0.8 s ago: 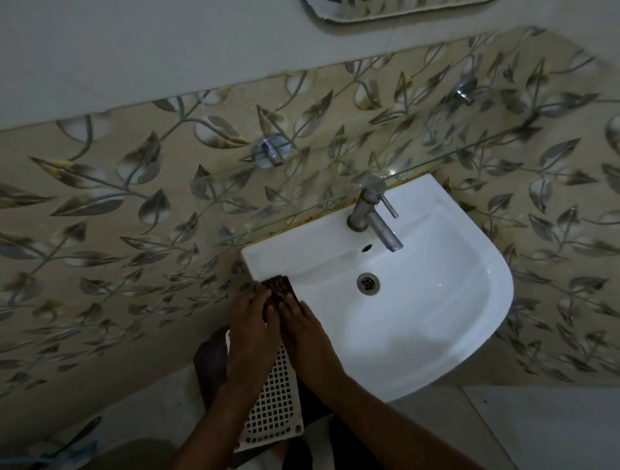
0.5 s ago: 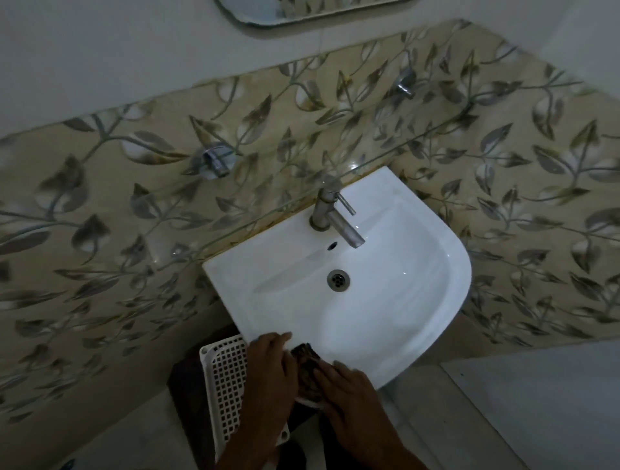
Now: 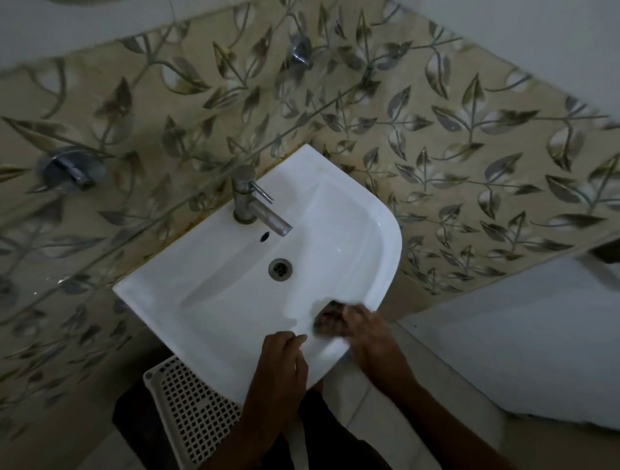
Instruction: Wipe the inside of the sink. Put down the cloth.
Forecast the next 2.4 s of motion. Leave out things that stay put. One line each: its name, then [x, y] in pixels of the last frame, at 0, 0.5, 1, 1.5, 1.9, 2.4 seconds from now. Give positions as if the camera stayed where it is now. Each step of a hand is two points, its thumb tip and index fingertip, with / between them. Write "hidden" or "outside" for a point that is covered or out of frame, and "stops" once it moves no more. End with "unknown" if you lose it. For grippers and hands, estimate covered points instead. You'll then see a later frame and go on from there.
dark brown patterned cloth: [331, 319] [325, 331] [317, 339] [186, 381] [158, 427] [185, 411]
left hand: [296, 350]/[301, 338] [299, 347]/[303, 330] [270, 357]/[275, 340] [142, 455]/[153, 431] outside/[151, 456] [142, 438]/[142, 423]
right hand: [349, 337]/[342, 320] [339, 350]/[333, 328] [339, 359]/[326, 337] [207, 387]/[188, 387] [171, 417]/[164, 436] [169, 431]/[181, 414]

